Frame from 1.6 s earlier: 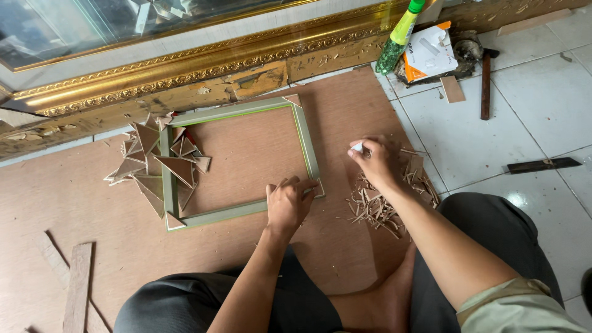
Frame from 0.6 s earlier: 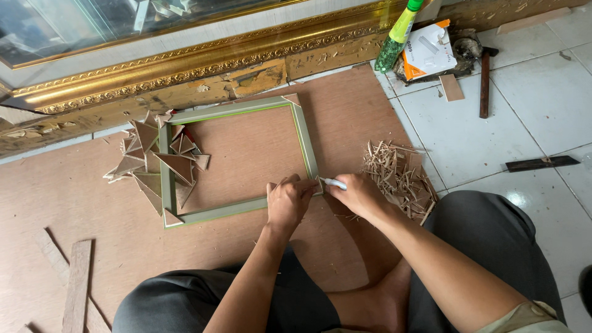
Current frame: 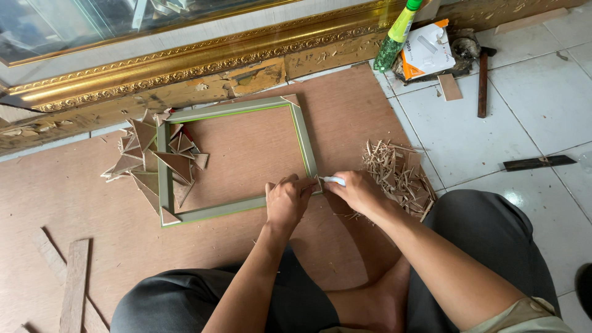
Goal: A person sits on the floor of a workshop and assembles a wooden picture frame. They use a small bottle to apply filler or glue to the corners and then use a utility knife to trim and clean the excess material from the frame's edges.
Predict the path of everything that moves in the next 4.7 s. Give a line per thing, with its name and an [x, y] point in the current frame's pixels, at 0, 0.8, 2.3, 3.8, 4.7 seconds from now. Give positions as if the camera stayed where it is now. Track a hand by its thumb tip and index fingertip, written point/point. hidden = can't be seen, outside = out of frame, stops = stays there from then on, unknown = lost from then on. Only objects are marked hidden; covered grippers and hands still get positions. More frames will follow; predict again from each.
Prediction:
small white glue bottle: [336, 181] [338, 184] [330, 195] [335, 165] [318, 168]
left hand: [313, 196]/[317, 191] [312, 193]/[315, 189] [317, 194]/[318, 189] [324, 223]/[315, 192] [323, 224]/[316, 194]
right hand: [331, 189]/[332, 191] [332, 192]/[336, 195] [323, 208]/[327, 209] [337, 173]/[328, 168] [322, 165]/[314, 171]

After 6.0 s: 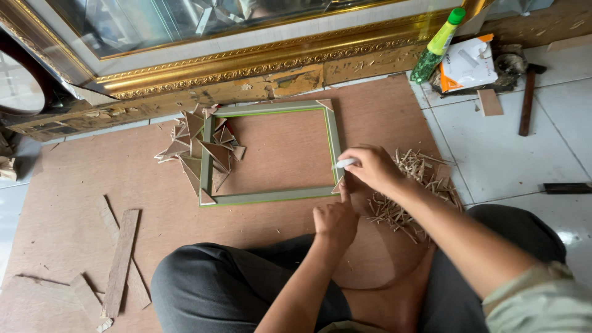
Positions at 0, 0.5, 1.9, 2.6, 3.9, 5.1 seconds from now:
small white glue bottle: [347, 163] [335, 200] [373, 141] [387, 136] [389, 130] [389, 130]
left hand: [360, 221]/[341, 192] [307, 190]/[310, 179] [346, 184]/[326, 164] [307, 198]/[302, 188] [325, 199]/[326, 173] [199, 320]/[163, 307]
right hand: [347, 170]/[341, 166] [334, 215]/[334, 212] [366, 151]/[367, 146] [383, 148]/[395, 134] [408, 158]/[396, 181] [185, 248]/[195, 233]

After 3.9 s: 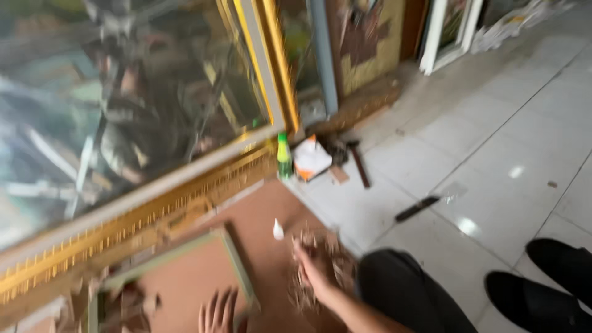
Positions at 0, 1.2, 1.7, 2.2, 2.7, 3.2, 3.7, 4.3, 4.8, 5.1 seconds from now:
green wooden picture frame: [171, 291] [171, 291] [171, 291] [201, 288] [182, 306] [188, 300] [176, 302] [181, 291] stops
red utility knife: hidden hidden hidden [112, 272] [111, 264] [116, 237] [259, 254] [282, 295] [272, 288] [269, 290]
left hand: [247, 316]/[236, 291] outside outside [141, 321]/[120, 324] outside outside/[119, 332] [157, 309]/[136, 297] [256, 318]/[245, 303] [260, 312]/[254, 308] [259, 314]/[255, 311]
right hand: [296, 246]/[297, 269] outside outside/[184, 332] [141, 264]/[141, 258] [113, 276]/[131, 261] [122, 226]/[125, 219] [272, 280]/[259, 262] [281, 296]/[280, 301] [278, 296]/[280, 289] [280, 302]/[284, 296]

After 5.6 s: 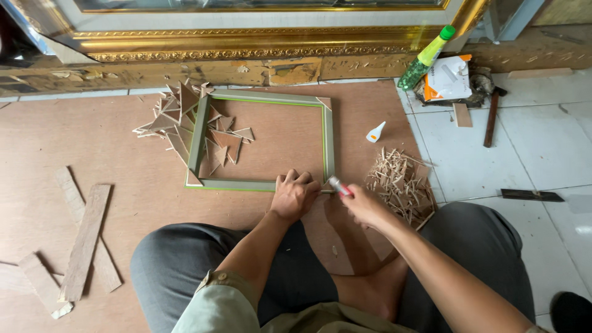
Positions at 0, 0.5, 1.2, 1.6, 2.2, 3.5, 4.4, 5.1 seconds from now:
green wooden picture frame: [263, 141] [264, 139] [265, 142] [264, 142] [265, 140] [268, 140] [266, 130] [286, 145]
red utility knife: [343, 190] [337, 194] [337, 191] [373, 180] [345, 186] [364, 186] [338, 162] [364, 146]
left hand: [318, 199]/[316, 197] [320, 199]/[316, 185] [320, 199]/[315, 190] [329, 203]/[320, 186] [328, 198]/[323, 188] [304, 203]/[297, 184] [340, 103]/[313, 101] [334, 208]/[326, 198]
right hand: [345, 203]/[345, 201] [345, 212]/[350, 210] [350, 201]/[349, 203] [372, 195]/[377, 198] [346, 196]/[343, 194] [349, 195]/[353, 199] [310, 161]/[325, 163] [342, 153]/[351, 153]

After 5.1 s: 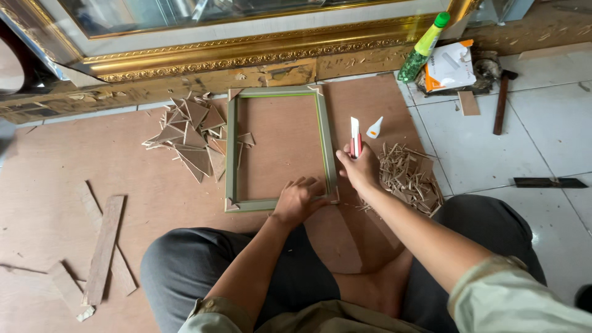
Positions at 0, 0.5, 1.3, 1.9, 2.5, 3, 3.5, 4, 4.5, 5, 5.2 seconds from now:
red utility knife: [356, 143] [347, 194] [346, 200] [351, 191] [344, 202] [346, 200] [361, 178] [352, 193] [351, 193] [371, 180] [372, 174]
left hand: [332, 208]/[323, 198] [329, 210]/[324, 202] [329, 207]/[320, 204] [327, 208]/[321, 199] [327, 206]/[321, 199] [327, 208]/[320, 200] [339, 200]/[333, 197] [332, 204]/[328, 199] [334, 205]/[328, 202] [334, 205]/[333, 190] [336, 201]/[335, 200]
right hand: [336, 152]/[346, 152] [347, 208]/[350, 203] [346, 215]/[352, 212] [353, 212]/[352, 196] [355, 218]/[361, 217] [360, 213]/[362, 211] [354, 190]/[356, 196] [354, 207]/[352, 199] [355, 206]/[352, 198] [371, 194]/[367, 176] [367, 187]/[370, 178]

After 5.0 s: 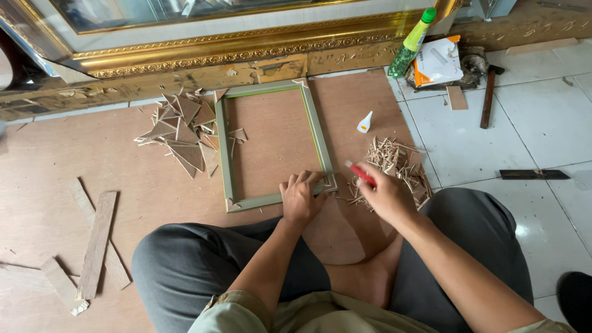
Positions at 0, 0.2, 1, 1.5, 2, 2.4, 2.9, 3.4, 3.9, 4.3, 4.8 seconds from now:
green wooden picture frame: [274, 144] [273, 142] [265, 160] [239, 142] [247, 135] [263, 138] [268, 139] [271, 143] [266, 142] stops
red utility knife: [363, 175] [363, 168] [370, 145] [335, 103] [346, 166] [320, 179] [348, 162] [336, 136] [341, 177] [338, 181] [337, 185]
left hand: [327, 199]/[326, 184] [329, 196]/[328, 194] [340, 192]/[318, 177] [298, 183]/[299, 176] [270, 188]/[266, 173] [318, 170]/[308, 159] [330, 145]/[307, 146] [312, 206]/[311, 195] [318, 200]/[316, 189] [319, 197]/[314, 189] [319, 197]/[311, 192]
right hand: [362, 188]/[359, 171] [358, 181]/[362, 172] [348, 147]/[362, 149] [314, 105]/[324, 103] [329, 170]/[331, 176] [293, 193]/[301, 192] [321, 180]/[332, 176] [314, 151]/[322, 144] [340, 192]/[343, 189] [344, 196]/[348, 196] [343, 201]/[349, 204]

